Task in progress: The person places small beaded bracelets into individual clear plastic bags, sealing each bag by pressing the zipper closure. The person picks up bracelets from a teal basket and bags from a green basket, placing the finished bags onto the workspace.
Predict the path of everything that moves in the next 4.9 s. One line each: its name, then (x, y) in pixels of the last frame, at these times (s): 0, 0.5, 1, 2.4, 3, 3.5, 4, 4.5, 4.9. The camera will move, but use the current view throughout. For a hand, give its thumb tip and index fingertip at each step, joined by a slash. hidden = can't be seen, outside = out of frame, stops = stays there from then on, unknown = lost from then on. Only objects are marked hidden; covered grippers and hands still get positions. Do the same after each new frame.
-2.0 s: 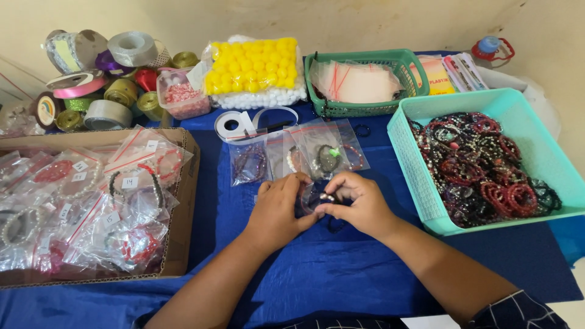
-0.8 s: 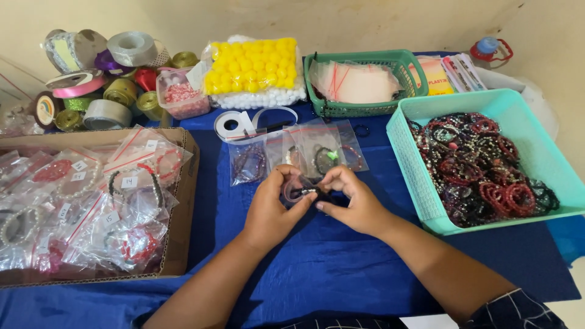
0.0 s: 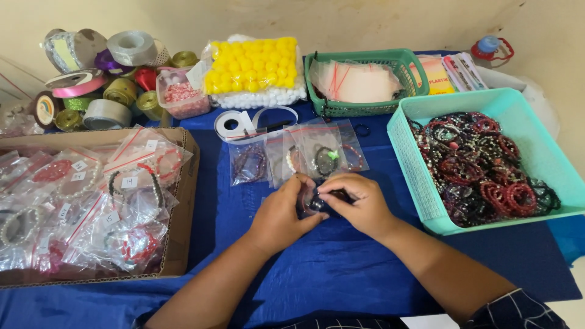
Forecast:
clear zip bag: (310, 200) (311, 208) (295, 191) (308, 197) (311, 216) (310, 221) (317, 217) (325, 219) (324, 220)
black beaded bracelet: (320, 198) (313, 209) (305, 191) (306, 193) (315, 194) (304, 229) (315, 227) (324, 227) (322, 228)
left hand: (324, 218)/(310, 185) (323, 220)/(317, 191) (311, 196)/(295, 171) (307, 209)/(306, 163) (309, 198)/(314, 182) (312, 196)/(306, 188) (313, 197)/(309, 175) (312, 196)/(314, 195) (313, 197)/(315, 195)
right hand: (324, 198)/(325, 190) (318, 215)/(313, 207) (326, 207)/(327, 178) (326, 205)/(316, 200) (332, 195)/(338, 185) (332, 198)/(326, 197) (329, 193)/(331, 192) (329, 191)/(328, 181) (329, 193)/(329, 178)

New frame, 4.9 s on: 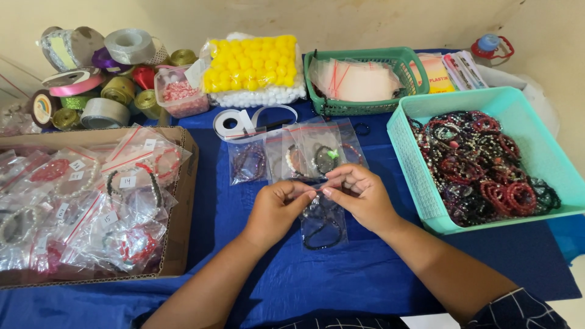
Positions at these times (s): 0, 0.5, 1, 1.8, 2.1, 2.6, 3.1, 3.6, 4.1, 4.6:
clear zip bag: (323, 219) (323, 220) (323, 219) (318, 213) (319, 214) (320, 216) (324, 220) (318, 221) (301, 187) (265, 166)
black beaded bracelet: (321, 228) (321, 227) (321, 227) (317, 222) (318, 222) (318, 225) (323, 229) (318, 230) (304, 187) (267, 171)
left hand: (311, 196)/(314, 194) (313, 198)/(316, 194) (314, 198)/(317, 196) (309, 192)/(313, 188) (309, 192)/(313, 190) (313, 195)/(316, 193) (311, 198)/(315, 196) (306, 196)/(310, 197) (298, 188)/(286, 163) (289, 176)/(248, 137)
right hand: (328, 192)/(327, 178) (326, 196)/(325, 177) (327, 196)/(326, 176) (332, 189)/(330, 167) (332, 188)/(334, 171) (328, 193)/(333, 174) (334, 190)/(337, 172) (338, 194)/(342, 178) (336, 194)/(336, 166) (331, 196)/(331, 171)

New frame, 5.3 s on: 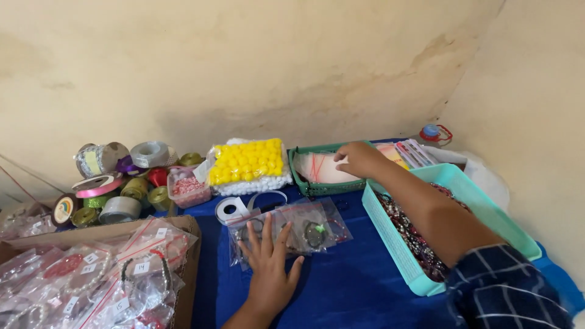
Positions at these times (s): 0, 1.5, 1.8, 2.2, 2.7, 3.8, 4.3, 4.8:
clear zip bag: hidden (323, 166) (329, 166) (318, 192) (301, 253) (300, 245) (306, 244) (304, 247)
left hand: (301, 260)/(289, 224) (297, 260)/(289, 225) (296, 257)/(288, 225) (289, 248)/(282, 225) (305, 265)/(302, 259) (303, 257)/(298, 256) (300, 259)/(295, 260) (297, 249)/(292, 244)
right hand: (339, 169)/(337, 160) (326, 157)/(323, 155) (335, 160)/(334, 157) (330, 183)/(329, 179) (309, 262)/(314, 259) (308, 253)/(304, 249) (322, 242)/(322, 243) (325, 241)/(321, 238)

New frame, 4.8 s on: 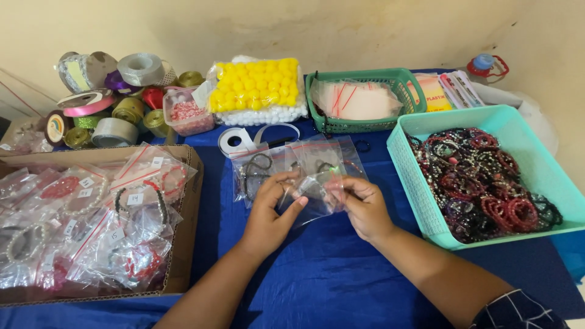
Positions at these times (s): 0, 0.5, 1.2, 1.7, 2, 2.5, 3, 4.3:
left hand: (304, 200)/(299, 194) (294, 190)/(292, 198) (287, 184)/(288, 193) (297, 192)/(275, 158) (322, 219)/(312, 176) (322, 216)/(314, 186) (317, 214)/(309, 188) (316, 211)/(311, 188)
right hand: (337, 192)/(332, 188) (336, 188)/(335, 186) (336, 189)/(335, 180) (332, 189)/(337, 176) (321, 204)/(319, 189) (318, 207)/(314, 198) (354, 206)/(353, 186) (459, 134)/(448, 139)

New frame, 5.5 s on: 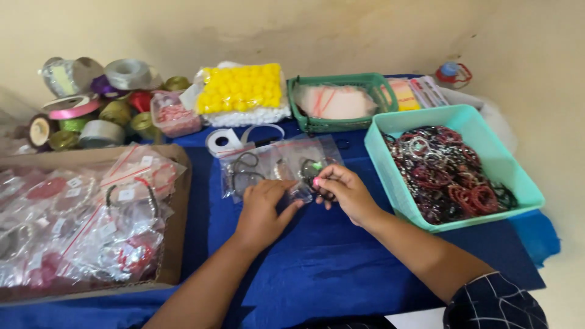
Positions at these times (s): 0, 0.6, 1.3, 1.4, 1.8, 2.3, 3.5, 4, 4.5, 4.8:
clear zip bag: (297, 193) (296, 201) (296, 229) (296, 229) (294, 224) (296, 212) (308, 223) (309, 224) stops
dark bracelet with pink heart: (315, 185) (310, 197) (304, 204) (302, 206) (296, 209) (296, 216) (307, 233) (308, 235) stops
left hand: (300, 206)/(295, 185) (307, 215)/(299, 183) (310, 225)/(303, 184) (309, 225)/(303, 185) (304, 217)/(297, 181) (305, 217)/(292, 179) (294, 201)/(299, 200) (297, 203)/(302, 202) (299, 204)/(304, 203) (301, 206)/(303, 205)
right hand: (320, 181)/(319, 184) (313, 201)/(311, 198) (315, 198)/(314, 189) (314, 200)/(313, 192) (311, 200)/(309, 198) (317, 193)/(313, 189) (316, 195)/(317, 179) (313, 200)/(313, 179) stops

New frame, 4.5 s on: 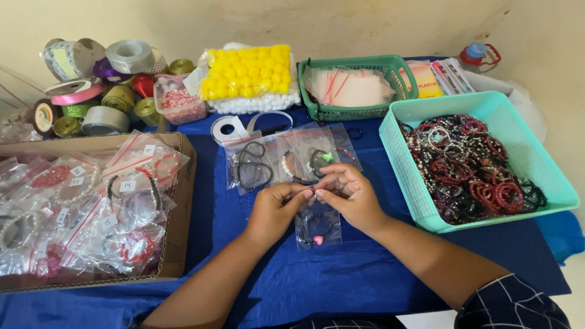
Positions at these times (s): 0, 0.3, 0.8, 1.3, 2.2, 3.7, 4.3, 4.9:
clear zip bag: (318, 218) (317, 220) (319, 219) (318, 218) (315, 212) (314, 212) (285, 163) (273, 168)
dark bracelet with pink heart: (316, 228) (316, 230) (317, 228) (317, 228) (313, 221) (313, 221) (285, 177) (277, 167)
left hand: (308, 194)/(312, 194) (309, 196)/(312, 195) (309, 195)/(313, 193) (310, 195)/(311, 195) (303, 188)/(309, 188) (304, 190)/(310, 190) (262, 138)/(270, 142) (269, 154)/(253, 113)
right hand: (321, 193)/(322, 170) (319, 194)/(322, 171) (322, 193)/(324, 167) (320, 193)/(326, 173) (327, 183)/(330, 168) (330, 183)/(339, 171) (334, 189)/(339, 176) (332, 192)/(336, 180)

